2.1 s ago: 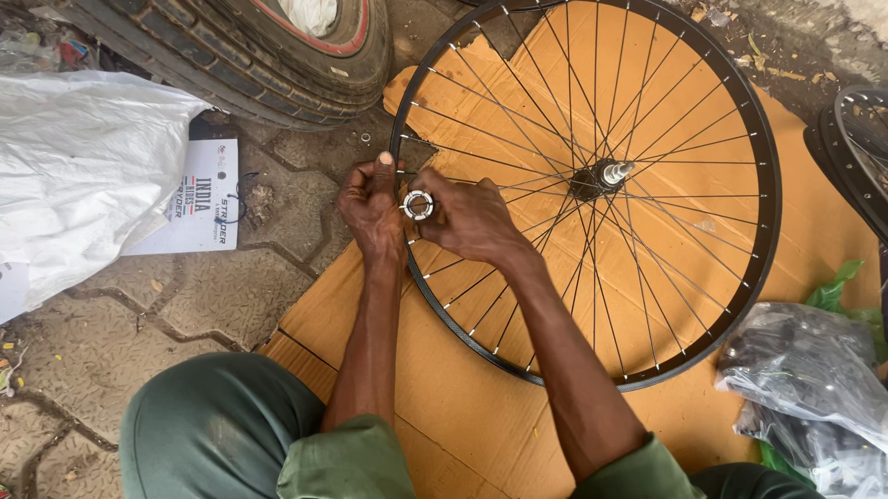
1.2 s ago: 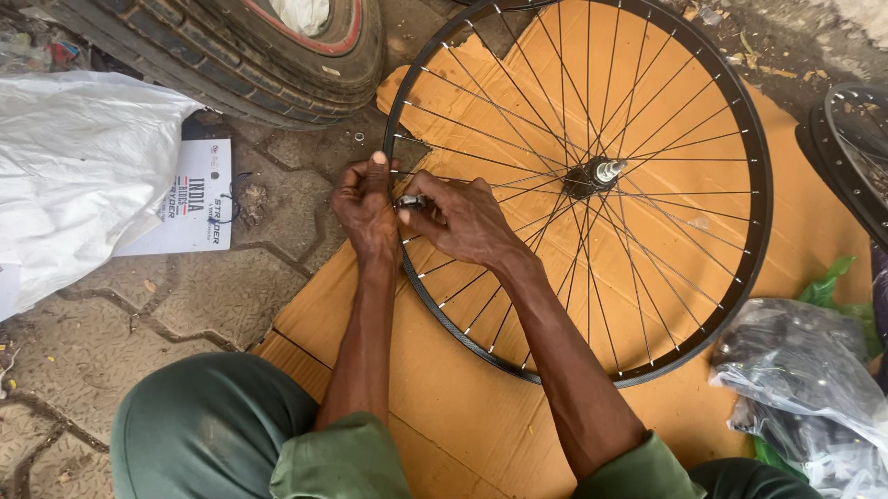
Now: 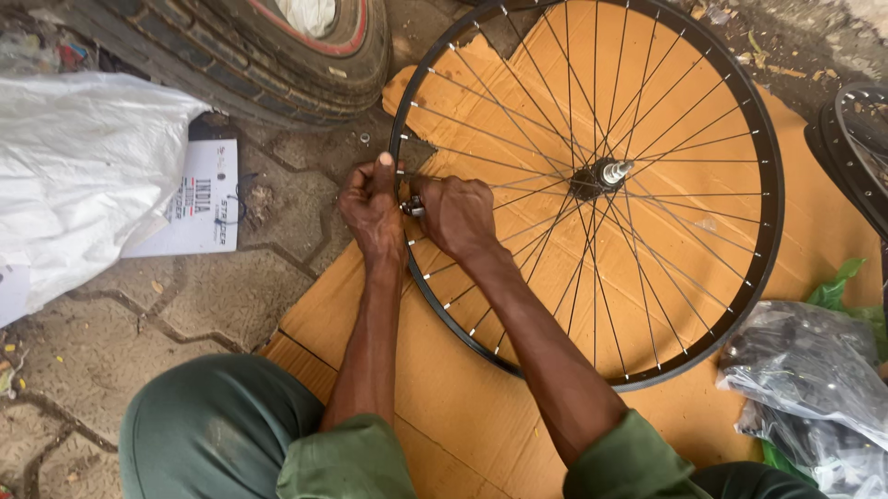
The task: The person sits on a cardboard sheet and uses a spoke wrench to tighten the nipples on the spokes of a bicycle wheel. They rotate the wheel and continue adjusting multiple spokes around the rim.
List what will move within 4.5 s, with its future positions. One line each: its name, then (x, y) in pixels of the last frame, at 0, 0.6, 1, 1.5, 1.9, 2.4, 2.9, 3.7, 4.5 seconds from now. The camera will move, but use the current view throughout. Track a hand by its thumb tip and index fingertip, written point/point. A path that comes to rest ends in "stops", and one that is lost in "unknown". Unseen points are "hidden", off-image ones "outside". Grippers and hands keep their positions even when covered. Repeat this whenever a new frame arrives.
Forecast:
round metal spoke wrench: (412, 207) (427, 214) (438, 219) (453, 226) (426, 239) (426, 240) (428, 239) (425, 232) (421, 155)
left hand: (385, 153)/(396, 170) (386, 153)/(395, 171) (387, 152)/(395, 172) (388, 151)/(399, 171) (386, 151)/(397, 170) (385, 151)/(396, 167) (384, 150)/(395, 168) (383, 148)/(397, 166) (396, 159)/(401, 142)
right hand: (416, 205)/(418, 187) (412, 195)/(406, 181) (417, 213)/(409, 199) (456, 242)/(446, 213) (441, 252)/(439, 238) (438, 256)/(441, 234) (431, 260)/(429, 240) (429, 240)/(427, 222) (430, 159)/(434, 143)

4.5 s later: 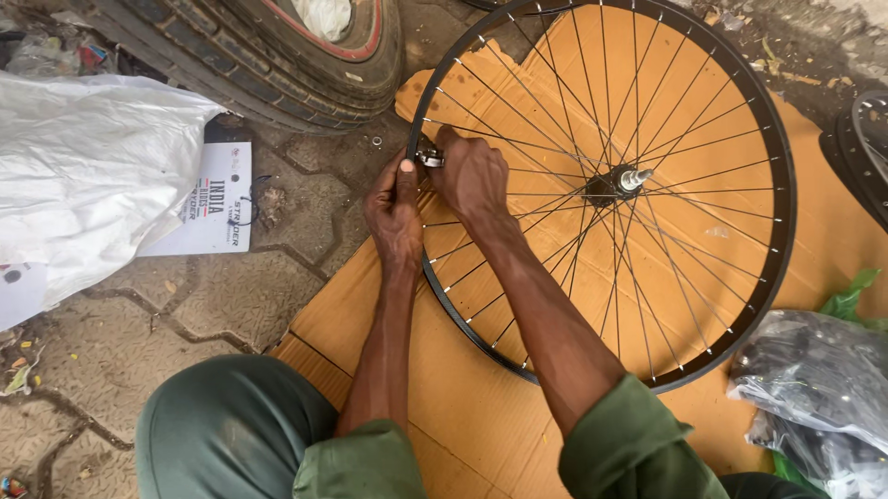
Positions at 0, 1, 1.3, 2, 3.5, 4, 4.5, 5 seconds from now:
round metal spoke wrench: (431, 158) (431, 155) (431, 160) (448, 170) (430, 194) stops
left hand: (407, 162)/(412, 146) (403, 163)/(412, 159) (402, 161)/(413, 154) (397, 162)/(414, 161) (358, 166)/(399, 191) (398, 160)/(403, 192) stops
right hand: (440, 163)/(445, 147) (436, 158)/(441, 158) (429, 146)/(445, 161) (441, 186)/(457, 142) (432, 221)/(437, 191) (434, 213)/(436, 182) (438, 214)/(437, 204) (433, 208)/(439, 191)

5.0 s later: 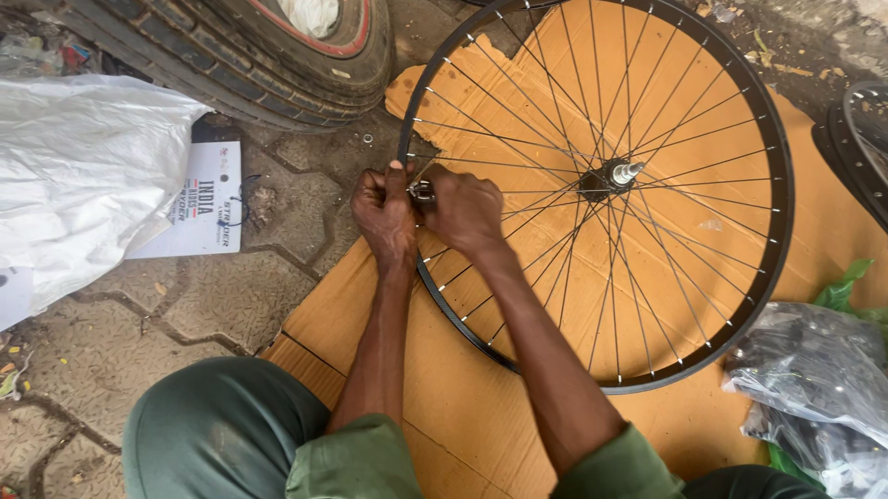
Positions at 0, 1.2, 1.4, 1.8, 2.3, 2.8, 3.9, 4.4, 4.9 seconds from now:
round metal spoke wrench: (422, 193) (427, 227) (426, 221) (428, 224) (428, 227) (425, 226) (426, 220) (424, 148) (444, 154)
right hand: (427, 205)/(432, 189) (433, 237)/(438, 224) (420, 237)/(452, 235) (433, 250)/(436, 225) (437, 247)/(440, 229) (433, 240)/(436, 218) (423, 237)/(423, 217) (427, 148)/(440, 147) (443, 169)/(451, 144)

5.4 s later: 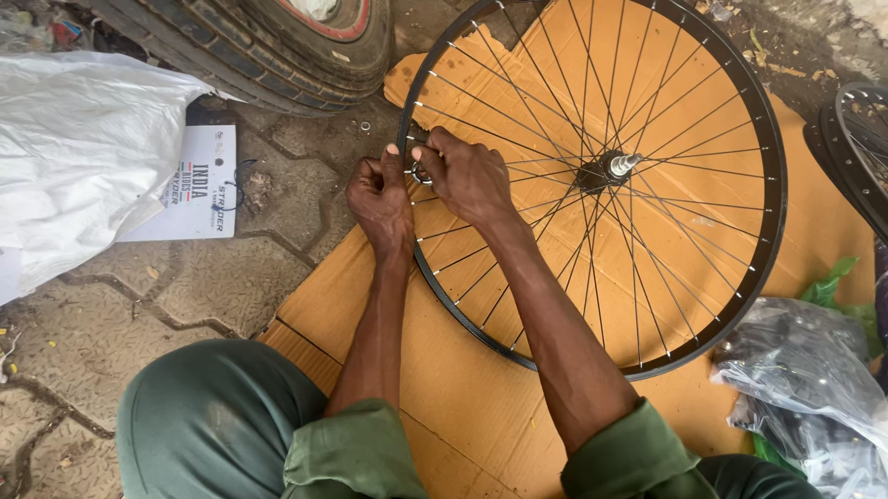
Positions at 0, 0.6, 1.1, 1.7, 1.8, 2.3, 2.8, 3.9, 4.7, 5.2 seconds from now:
round metal spoke wrench: (420, 172) (421, 174) (415, 176) (418, 204) (420, 205) (423, 203) (419, 207) (429, 206) (428, 205) (432, 239)
right hand: (418, 155)/(436, 166) (427, 197)/(432, 179) (425, 187)/(435, 186) (420, 193)/(436, 200) (415, 210)/(428, 208) (424, 229)/(429, 207) (427, 221)/(429, 205) (434, 222)/(436, 209) (428, 224)/(433, 208) (427, 240)/(446, 240)

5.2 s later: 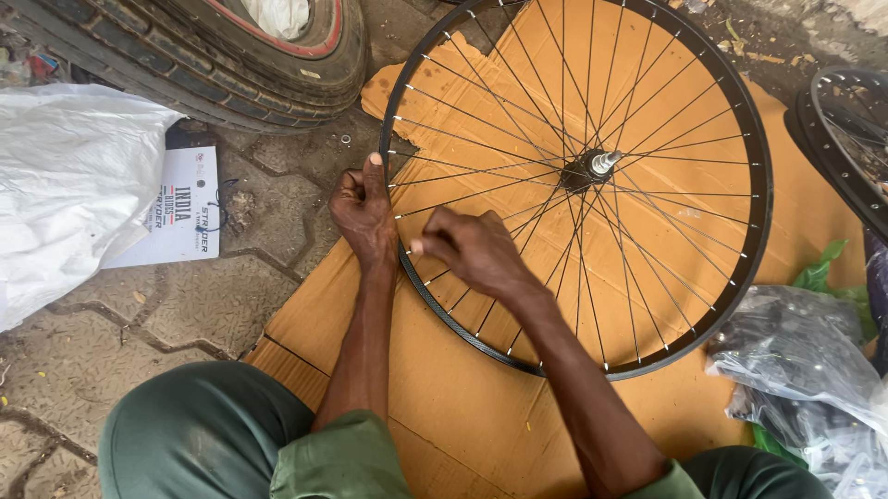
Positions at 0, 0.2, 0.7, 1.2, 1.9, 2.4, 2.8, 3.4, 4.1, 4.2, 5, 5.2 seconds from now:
round metal spoke wrench: (419, 247) (420, 251) (404, 196) (408, 192) (409, 189) (408, 189) (406, 191) (405, 191) (404, 191) (406, 196) (419, 224) (415, 223)
left hand: (372, 155)/(378, 193) (372, 154)/(378, 192) (377, 162)/(384, 171) (377, 154)/(386, 149) stops
right hand: (414, 248)/(434, 247) (424, 252)/(433, 235) (411, 210)/(422, 177) (413, 199)/(425, 159) (403, 207)/(416, 191) (411, 215)/(418, 189) (422, 193)/(427, 165) (412, 203)/(410, 195) (412, 204)/(416, 202) (411, 201)/(408, 198) (420, 232)/(429, 220) (414, 243)/(416, 225)

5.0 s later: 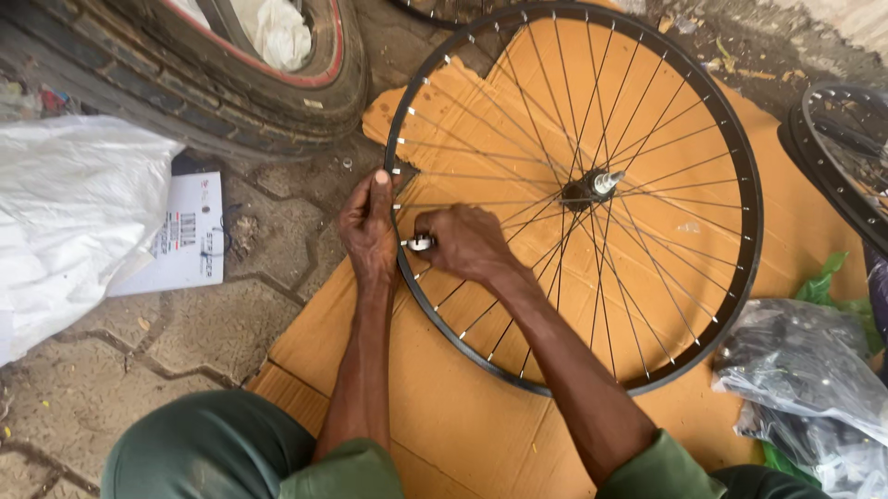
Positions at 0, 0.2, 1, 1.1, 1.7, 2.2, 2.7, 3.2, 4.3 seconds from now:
round metal spoke wrench: (420, 244) (417, 244) (417, 242) (411, 229) (411, 206) (411, 188) (410, 182) (436, 198) (412, 220)
left hand: (380, 174)/(389, 168) (380, 176)/(389, 171) (383, 175)/(387, 166) (385, 175)/(381, 155) (384, 178)/(390, 159) (379, 180)/(389, 175) (377, 178)/(387, 195) (376, 177)/(388, 187) (377, 176)/(389, 186)
right hand: (421, 252)/(430, 240) (416, 264)/(417, 245) (426, 250)/(428, 230) (424, 232)/(419, 220) (407, 191)/(424, 189) (410, 207)/(411, 182) (401, 194)/(417, 185) (433, 218)/(435, 185) (415, 228)/(424, 198)

